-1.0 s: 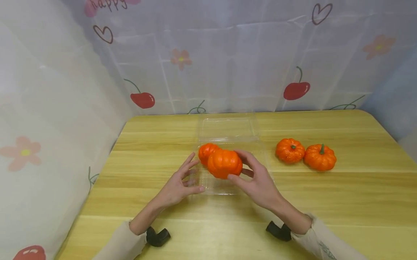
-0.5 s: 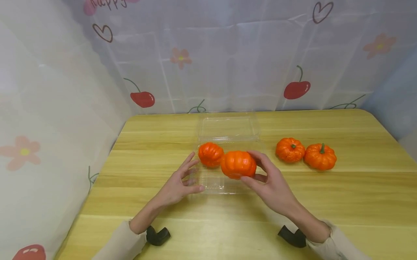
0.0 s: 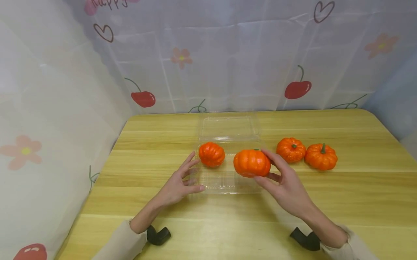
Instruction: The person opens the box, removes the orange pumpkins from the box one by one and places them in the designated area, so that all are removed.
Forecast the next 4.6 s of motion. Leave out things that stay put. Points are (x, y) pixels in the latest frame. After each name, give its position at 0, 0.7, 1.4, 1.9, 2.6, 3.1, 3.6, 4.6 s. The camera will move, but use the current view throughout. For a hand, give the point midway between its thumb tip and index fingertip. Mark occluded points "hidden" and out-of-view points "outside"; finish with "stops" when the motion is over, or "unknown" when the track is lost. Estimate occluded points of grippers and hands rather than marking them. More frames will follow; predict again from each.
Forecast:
small orange pumpkin: (251, 163) (275, 164) (290, 168) (295, 173) (297, 172) (294, 173) stops
right hand: (258, 164) (281, 166) (297, 167) (298, 174) stops

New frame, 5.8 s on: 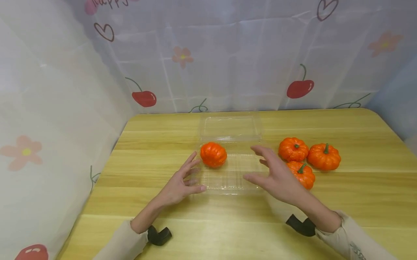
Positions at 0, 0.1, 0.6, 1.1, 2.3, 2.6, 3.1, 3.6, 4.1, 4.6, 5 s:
small orange pumpkin: (214, 155) (214, 155) (214, 155) (213, 154) (217, 153) (222, 154) (238, 152) (247, 160) (263, 166) (278, 170) (298, 171)
right hand: (248, 161) (240, 162) (219, 154) (214, 152) (222, 152) (228, 153) (242, 154) (252, 161) (268, 167) (284, 171) (303, 173)

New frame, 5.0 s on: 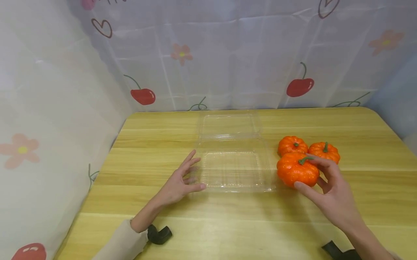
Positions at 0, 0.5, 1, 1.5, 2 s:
small orange pumpkin: (298, 170) (320, 175) (334, 176) (338, 182) (334, 182)
right hand: (303, 172) (325, 172) (338, 173) (341, 178) (338, 180)

